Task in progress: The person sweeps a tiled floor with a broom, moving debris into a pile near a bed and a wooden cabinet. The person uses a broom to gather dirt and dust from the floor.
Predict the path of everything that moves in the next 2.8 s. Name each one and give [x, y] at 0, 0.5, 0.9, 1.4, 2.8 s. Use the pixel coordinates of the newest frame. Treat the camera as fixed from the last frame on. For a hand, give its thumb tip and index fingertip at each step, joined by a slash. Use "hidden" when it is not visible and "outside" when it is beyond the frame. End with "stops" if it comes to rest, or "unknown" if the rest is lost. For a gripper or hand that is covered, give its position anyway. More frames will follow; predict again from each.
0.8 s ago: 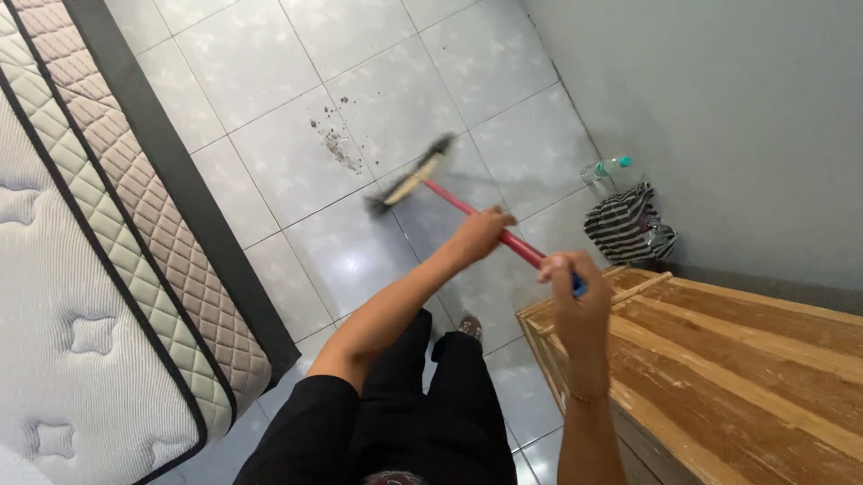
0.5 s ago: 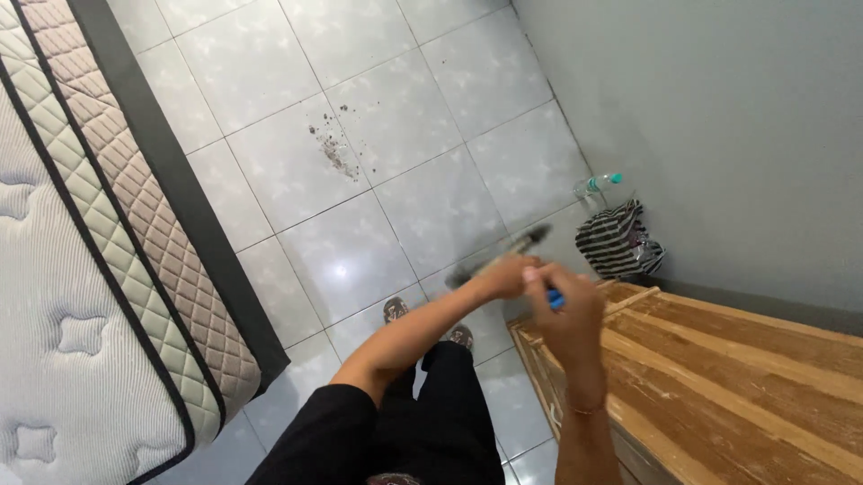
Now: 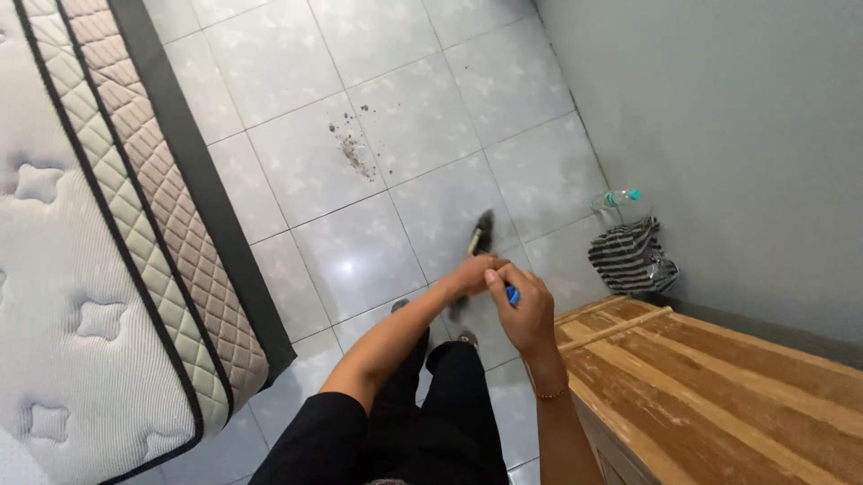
red-handled broom: [480, 253] [445, 192] [561, 202] [619, 212] [562, 189]
left hand: [499, 278]/[513, 269] [489, 227]/[497, 218] [596, 240]/[612, 225] [626, 248]/[627, 238] [593, 207]/[592, 209]
right hand: [489, 272]/[497, 291] [538, 243]/[529, 268] [686, 205]/[673, 243] [591, 224]/[593, 230] [663, 176]/[650, 198]

